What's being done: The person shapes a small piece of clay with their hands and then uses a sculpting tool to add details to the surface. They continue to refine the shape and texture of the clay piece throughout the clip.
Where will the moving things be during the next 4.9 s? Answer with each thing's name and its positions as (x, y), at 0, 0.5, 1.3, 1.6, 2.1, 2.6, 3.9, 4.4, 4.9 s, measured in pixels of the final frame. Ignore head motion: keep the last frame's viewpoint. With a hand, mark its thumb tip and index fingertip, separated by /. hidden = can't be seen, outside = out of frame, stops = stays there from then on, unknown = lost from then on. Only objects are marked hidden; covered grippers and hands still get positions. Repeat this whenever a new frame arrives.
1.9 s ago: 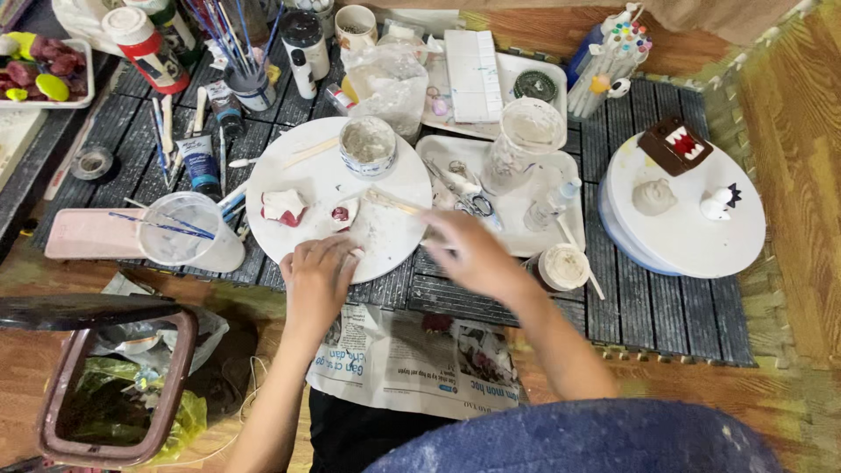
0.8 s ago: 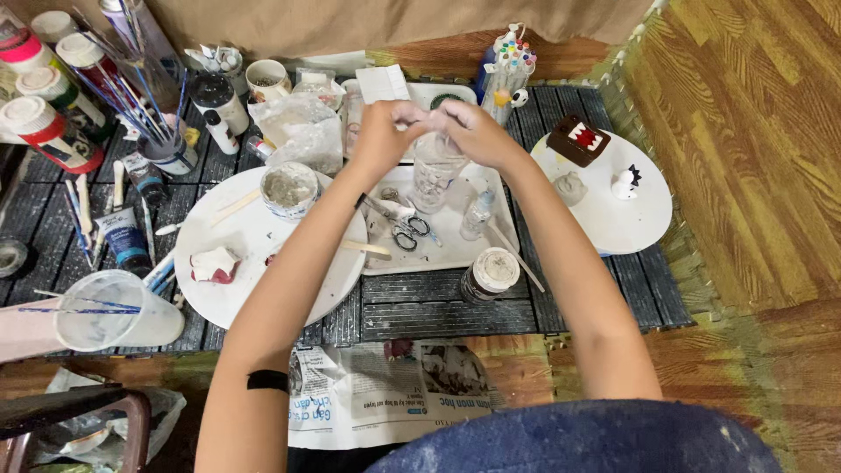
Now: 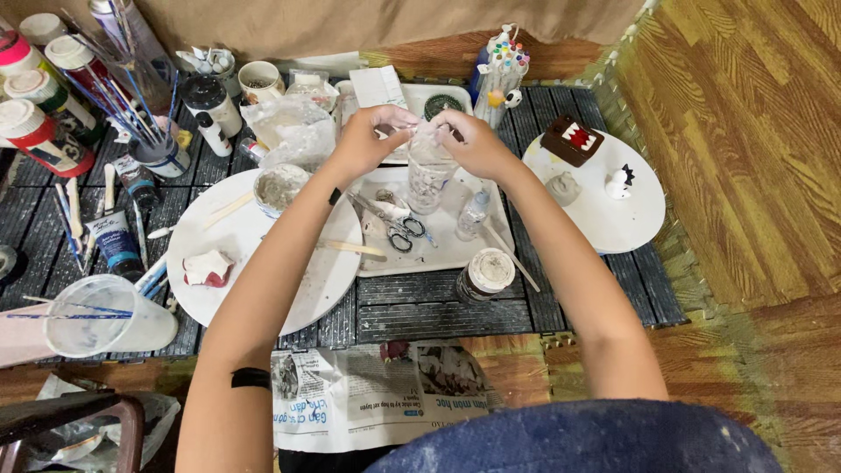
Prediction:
small white clay piece: (423, 127) (429, 128) (435, 125) (447, 116) (450, 116) (447, 124) hidden hidden hidden
small white clay piece with dark red center: (269, 263) (269, 263) (269, 263) (269, 263) (269, 263) (269, 263) (269, 263) (289, 278) (304, 294)
left hand: (414, 133)/(417, 124) (423, 132)/(420, 122) (427, 129)/(426, 119) (444, 132)/(445, 113) (444, 136)/(444, 126) (439, 130)/(446, 123) (268, 301)/(245, 274) (298, 295)/(273, 268) (306, 318)/(290, 279)
right hand: (437, 134)/(433, 133) (430, 142)/(429, 124) (434, 137)/(440, 114) (461, 111)/(448, 124) (456, 114)/(445, 138) (451, 121)/(450, 139) (442, 147)/(439, 121) (302, 283)/(292, 258) (317, 288)/(304, 278)

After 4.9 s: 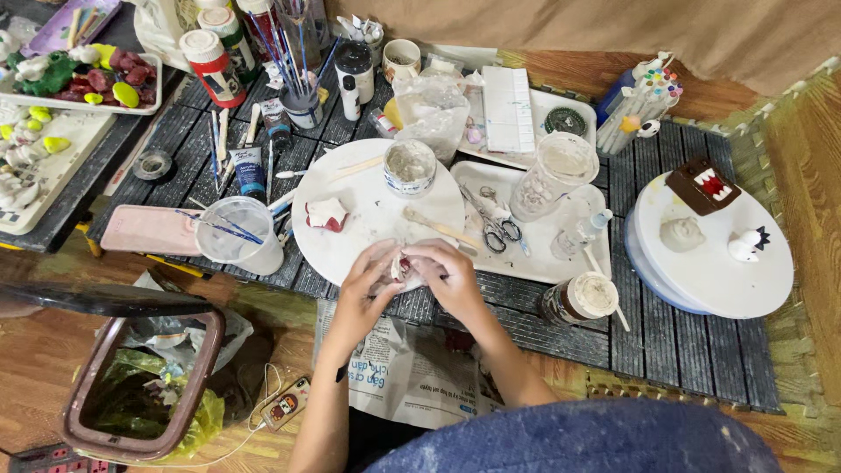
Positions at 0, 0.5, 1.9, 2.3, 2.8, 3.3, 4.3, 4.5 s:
left hand: (400, 288)/(396, 249) (396, 290)/(393, 252) (395, 287)/(393, 250) (392, 283)/(395, 253) (382, 278)/(395, 254) (389, 278)/(397, 253) (399, 286)/(399, 250) (401, 286)/(400, 250)
right hand: (415, 264)/(407, 251) (409, 268)/(402, 258) (405, 281)/(404, 258) (400, 285)/(403, 264) (409, 277)/(405, 264) (406, 269)/(407, 260) (412, 271)/(411, 264) (416, 270)/(414, 265)

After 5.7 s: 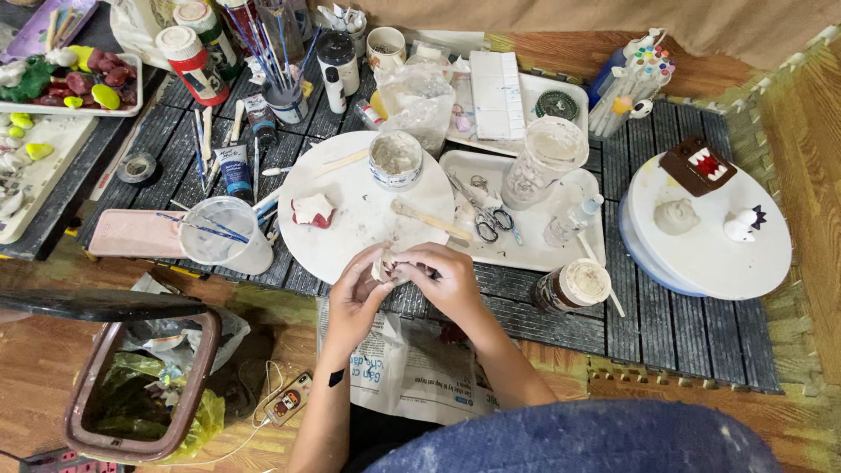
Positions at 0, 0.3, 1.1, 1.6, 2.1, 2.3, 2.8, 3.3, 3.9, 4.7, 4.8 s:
small white clay piece with dark red center: (385, 267) (387, 270) (398, 256) (557, 130) (555, 124) (554, 122) (553, 117) (559, 122) (555, 124) (514, 163) (516, 163)
left hand: (390, 286)/(382, 251) (392, 285)/(383, 251) (392, 259)/(402, 240) (558, 108)/(560, 112) (550, 85)/(539, 93) (543, 77)/(529, 104) (551, 109)/(539, 110) (551, 125)/(549, 118) (545, 133)/(547, 123) (535, 169)/(532, 160) (535, 172)/(536, 161)
right hand: (399, 269)/(398, 254) (405, 271)/(408, 263) (442, 295)/(428, 295) (577, 113)/(572, 140) (550, 88)/(553, 116) (558, 83)/(557, 115) (564, 99)/(551, 122) (563, 129)/(558, 118) (564, 122)/(570, 113) (552, 137)/(555, 133) (547, 142)/(553, 138)

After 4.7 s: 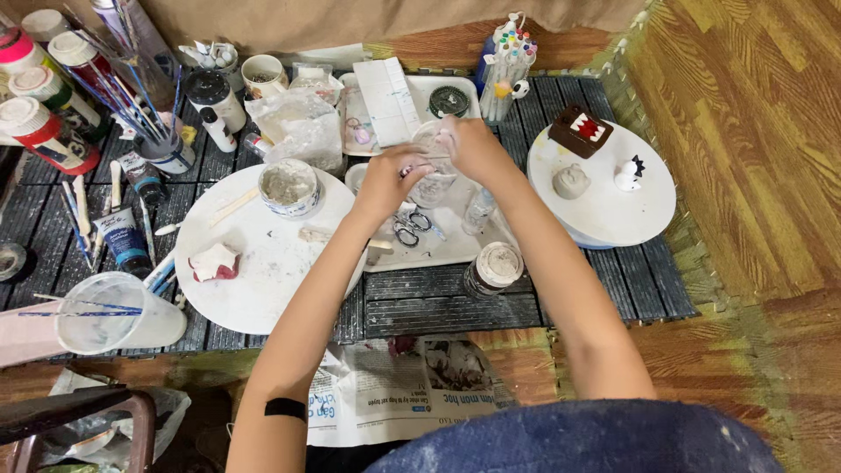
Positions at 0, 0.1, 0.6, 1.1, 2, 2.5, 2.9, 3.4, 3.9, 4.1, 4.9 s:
small white clay piece with dark red center: (409, 169) (410, 170) (415, 143) (419, 142) (408, 144) (408, 150) (374, 173) (376, 185) (427, 114) (436, 118) (434, 112)
left hand: (429, 172)/(425, 163) (430, 175)/(428, 164) (422, 153)/(423, 139) (430, 145)/(429, 134) (424, 143)/(422, 133) (423, 149)/(421, 136) (377, 191)/(363, 152) (375, 202)/(365, 184) (419, 125)/(417, 115) (423, 134)/(425, 118) (430, 123)/(430, 108)
right hand: (440, 137)/(442, 133) (437, 143)/(442, 138) (431, 145)/(429, 132) (434, 138)/(434, 121) (435, 132)/(435, 124) (433, 129)/(438, 119) (423, 154)/(425, 132) (383, 196)/(386, 181) (429, 119)/(436, 119) (438, 122)/(444, 124) (436, 110)/(442, 131)

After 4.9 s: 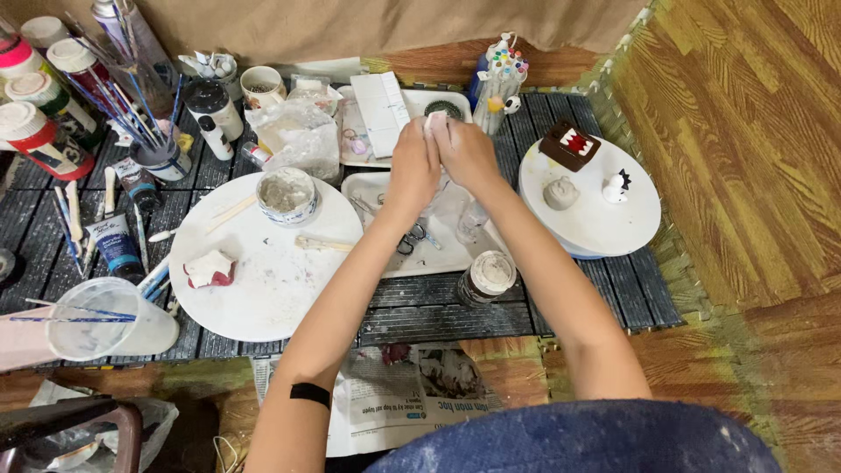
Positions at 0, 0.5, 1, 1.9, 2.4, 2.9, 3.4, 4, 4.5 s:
small white clay piece with dark red center: (434, 121) (428, 114) (425, 119) (434, 135) (439, 130) (440, 128) (429, 139) (421, 151) (427, 145)
left hand: (431, 131)/(431, 117) (431, 126)/(422, 122) (420, 118)/(416, 121) (431, 147)/(421, 133) (433, 136)/(428, 130) (419, 184)/(416, 173) (384, 312)/(390, 299) (412, 156)/(408, 151) (412, 156)/(409, 152)
right hand: (436, 119)/(440, 139) (439, 103)/(438, 133) (434, 110)/(434, 139) (443, 136)/(435, 121) (443, 141)/(441, 121) (442, 141)/(442, 120) (437, 149)/(434, 135) (431, 160)/(428, 148) (434, 153)/(430, 144)

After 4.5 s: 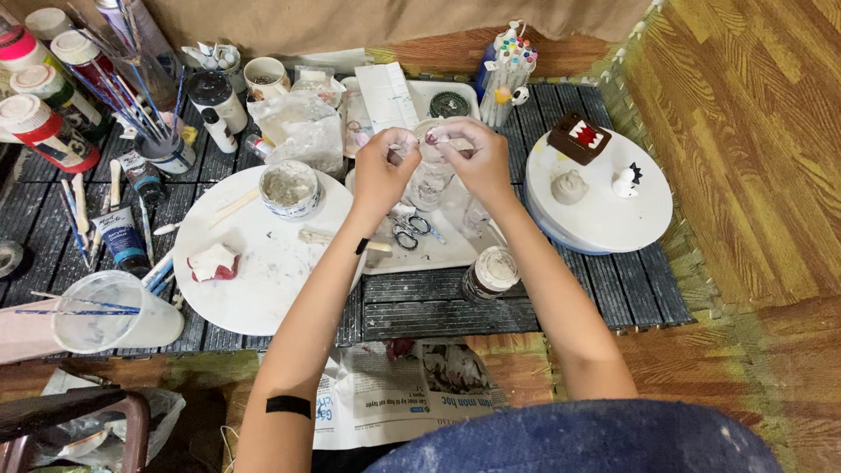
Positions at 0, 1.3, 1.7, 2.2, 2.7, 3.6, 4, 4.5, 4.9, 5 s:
small white clay piece with dark red center: (432, 138) (427, 144) (432, 129) (437, 113) (439, 125) (428, 133) (429, 133) stops
left hand: (417, 149)/(413, 145) (427, 145)/(424, 141) (421, 106)/(427, 140) (427, 113)/(439, 110) (435, 133)/(441, 118) (429, 145)/(429, 127) (429, 144)/(428, 129) (425, 145)/(422, 143) (424, 144)/(426, 139) (425, 144)/(427, 138)
right hand: (439, 146)/(435, 136) (444, 133)/(442, 143) (439, 115)/(442, 136) (449, 118)/(447, 123) (448, 115)/(436, 136) (441, 114)/(441, 140) (439, 127)/(435, 119) (444, 142)/(441, 131) (444, 139)/(448, 135) (445, 139)/(449, 135)

